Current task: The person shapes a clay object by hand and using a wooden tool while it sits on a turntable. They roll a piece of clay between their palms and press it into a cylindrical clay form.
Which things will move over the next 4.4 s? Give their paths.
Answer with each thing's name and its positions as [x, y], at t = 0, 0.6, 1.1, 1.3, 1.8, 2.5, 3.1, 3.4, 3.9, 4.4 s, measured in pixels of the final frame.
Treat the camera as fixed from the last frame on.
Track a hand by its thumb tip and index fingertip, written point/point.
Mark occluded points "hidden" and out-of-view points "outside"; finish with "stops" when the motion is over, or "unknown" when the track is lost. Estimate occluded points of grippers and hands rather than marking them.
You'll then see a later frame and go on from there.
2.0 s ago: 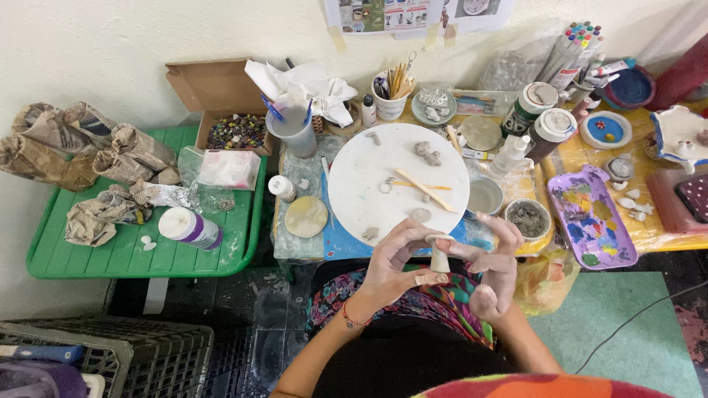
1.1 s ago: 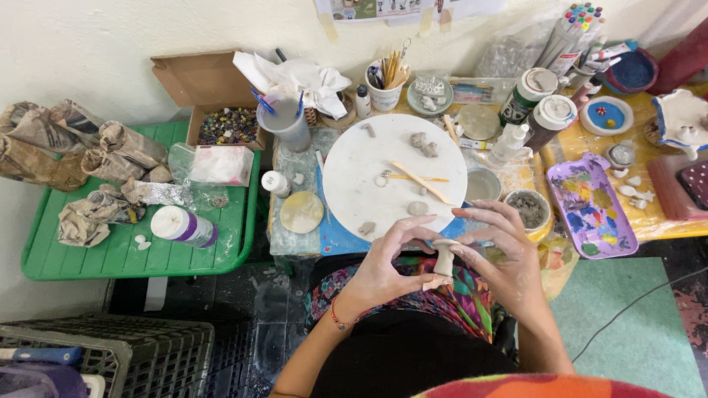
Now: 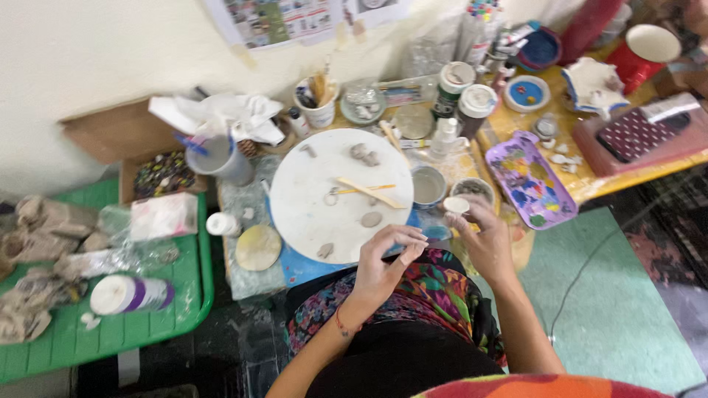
mushroom-shaped clay piece: [456, 207] [539, 119] [519, 120] stops
oval piece of gray clay: [371, 219] [371, 219] [371, 219] [371, 219] [371, 219] [374, 233] [297, 275] [263, 295] [282, 287] [302, 283]
left hand: [422, 249]/[419, 245] [460, 179]/[475, 171] [463, 168]/[485, 160] [456, 183]/[479, 171] [359, 223]/[358, 207] [294, 234]/[308, 217] [259, 259]/[276, 241] [225, 284]/[242, 263] [249, 279]/[259, 259] [281, 269]/[284, 257]
right hand: [449, 217]/[448, 204] [531, 126]/[545, 122] [490, 173]/[506, 148] [470, 212]/[482, 173] [393, 238]/[392, 209] [369, 242]/[373, 224] [338, 254]/[330, 232] [328, 266]/[315, 235] [345, 262]/[340, 234] [374, 227]/[382, 214]

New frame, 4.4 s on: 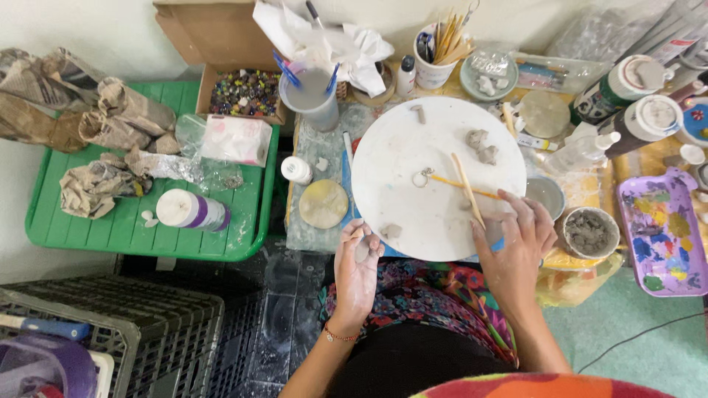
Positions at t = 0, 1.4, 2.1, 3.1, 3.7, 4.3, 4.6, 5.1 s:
round white turntable: [438, 178] [448, 194] stops
left hand: [356, 236]/[361, 224] [366, 228]/[417, 175] [384, 221]/[433, 152] [391, 201]/[433, 130] [356, 378]/[369, 277] [342, 271]/[397, 163] [381, 306]/[426, 163] [381, 319]/[391, 166]
right hand: [474, 227]/[489, 216] [362, 279]/[349, 225] [386, 224]/[373, 164] [382, 250]/[384, 172] [344, 337]/[337, 257] [396, 292]/[437, 168] [367, 267]/[457, 161] [412, 265]/[577, 146]

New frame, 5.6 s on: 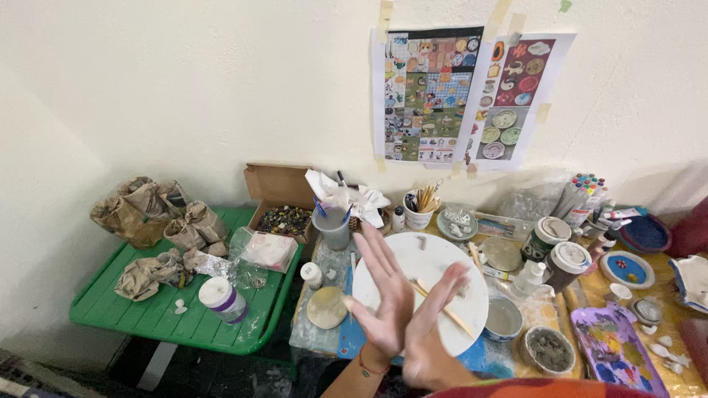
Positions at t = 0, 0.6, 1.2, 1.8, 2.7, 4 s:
left hand: [355, 317]/[383, 238] [385, 330]/[402, 252] [427, 337]/[441, 265] [416, 310]/[402, 249] [378, 280]/[413, 245] [381, 324]/[421, 266]
right hand: [356, 306]/[390, 236] [378, 348]/[393, 264] [356, 327]/[382, 260] [379, 381]/[400, 313] [369, 280]/[375, 228] [389, 303]/[413, 256]

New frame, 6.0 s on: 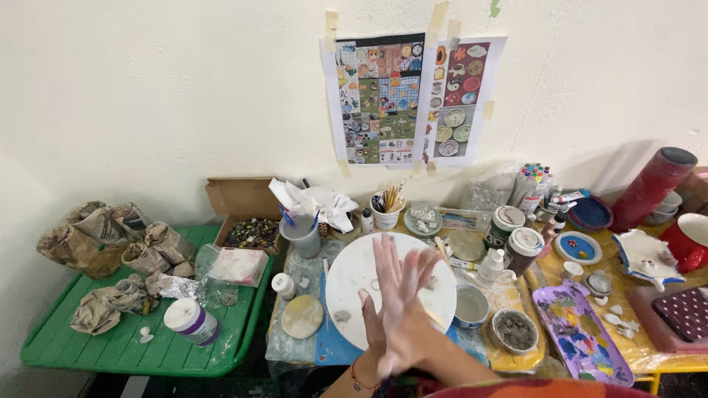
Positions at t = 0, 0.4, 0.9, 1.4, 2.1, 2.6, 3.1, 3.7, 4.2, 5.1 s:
oval piece of gray clay: hidden hidden hidden hidden hidden [373, 241] [402, 194] [401, 195] [393, 204] hidden
left hand: [358, 279]/[409, 263] [332, 288]/[357, 228] [326, 285]/[355, 231] [353, 338]/[355, 256] [363, 296]/[385, 250] [363, 219]/[375, 191] [402, 205]/[404, 187] [397, 210]/[401, 191] [399, 215]/[403, 203] [476, 296]/[475, 257]
right hand: [377, 347]/[395, 258] [373, 346]/[390, 262] [369, 327]/[393, 241] [382, 305]/[409, 255] [361, 301]/[381, 249] [379, 255]/[376, 230] [411, 201]/[415, 184] [406, 202]/[410, 184] [404, 209]/[407, 196] [502, 289]/[511, 276]

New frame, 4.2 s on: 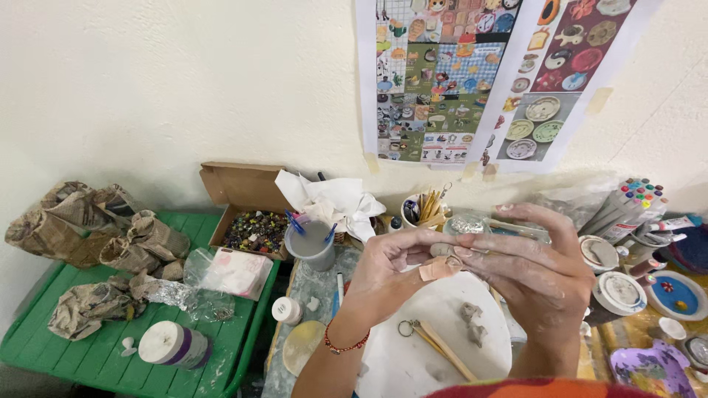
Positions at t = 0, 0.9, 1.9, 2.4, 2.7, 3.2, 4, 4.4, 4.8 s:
oval piece of gray clay: [442, 251] hidden hidden hidden hidden hidden [576, 326] [501, 276] [468, 284]
left hand: [451, 271]/[457, 245] outside/[571, 349] outside/[566, 383] outside outside outside/[557, 377] [573, 346]/[558, 316] [501, 288]/[505, 262] [461, 290]/[463, 267]
right hand: [462, 264]/[471, 249] [601, 388]/[623, 376] [590, 378]/[600, 378] outside outside outside [586, 349]/[593, 324] [519, 295]/[538, 276] [471, 291]/[481, 272]

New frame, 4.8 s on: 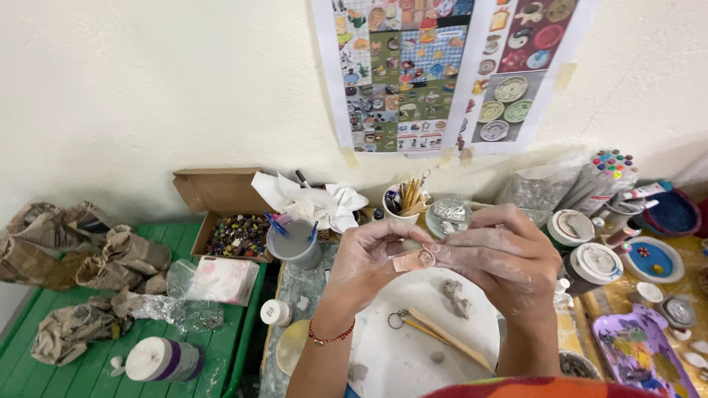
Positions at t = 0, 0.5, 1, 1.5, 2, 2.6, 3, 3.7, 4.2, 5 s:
oval piece of gray clay: [429, 254] [423, 256] [421, 259] [402, 255] [396, 255] [390, 254] [398, 248] [402, 251] [409, 253] [400, 259]
left hand: [425, 261]/[427, 239] [417, 264]/[429, 243] [414, 252]/[415, 235] [394, 243]/[378, 230] [386, 240]/[367, 227] [376, 238]/[361, 223] [385, 244]/[367, 227] [394, 237]/[384, 254] [404, 243]/[401, 261] [393, 230]/[392, 266]
right hand: [432, 260]/[438, 239] [423, 271]/[435, 244] [412, 269]/[427, 243] [400, 274]/[411, 254] [398, 273]/[406, 251] [394, 272]/[403, 254] [402, 262]/[412, 247] [419, 250]/[426, 244] [420, 252]/[414, 260] [387, 267]/[405, 247]

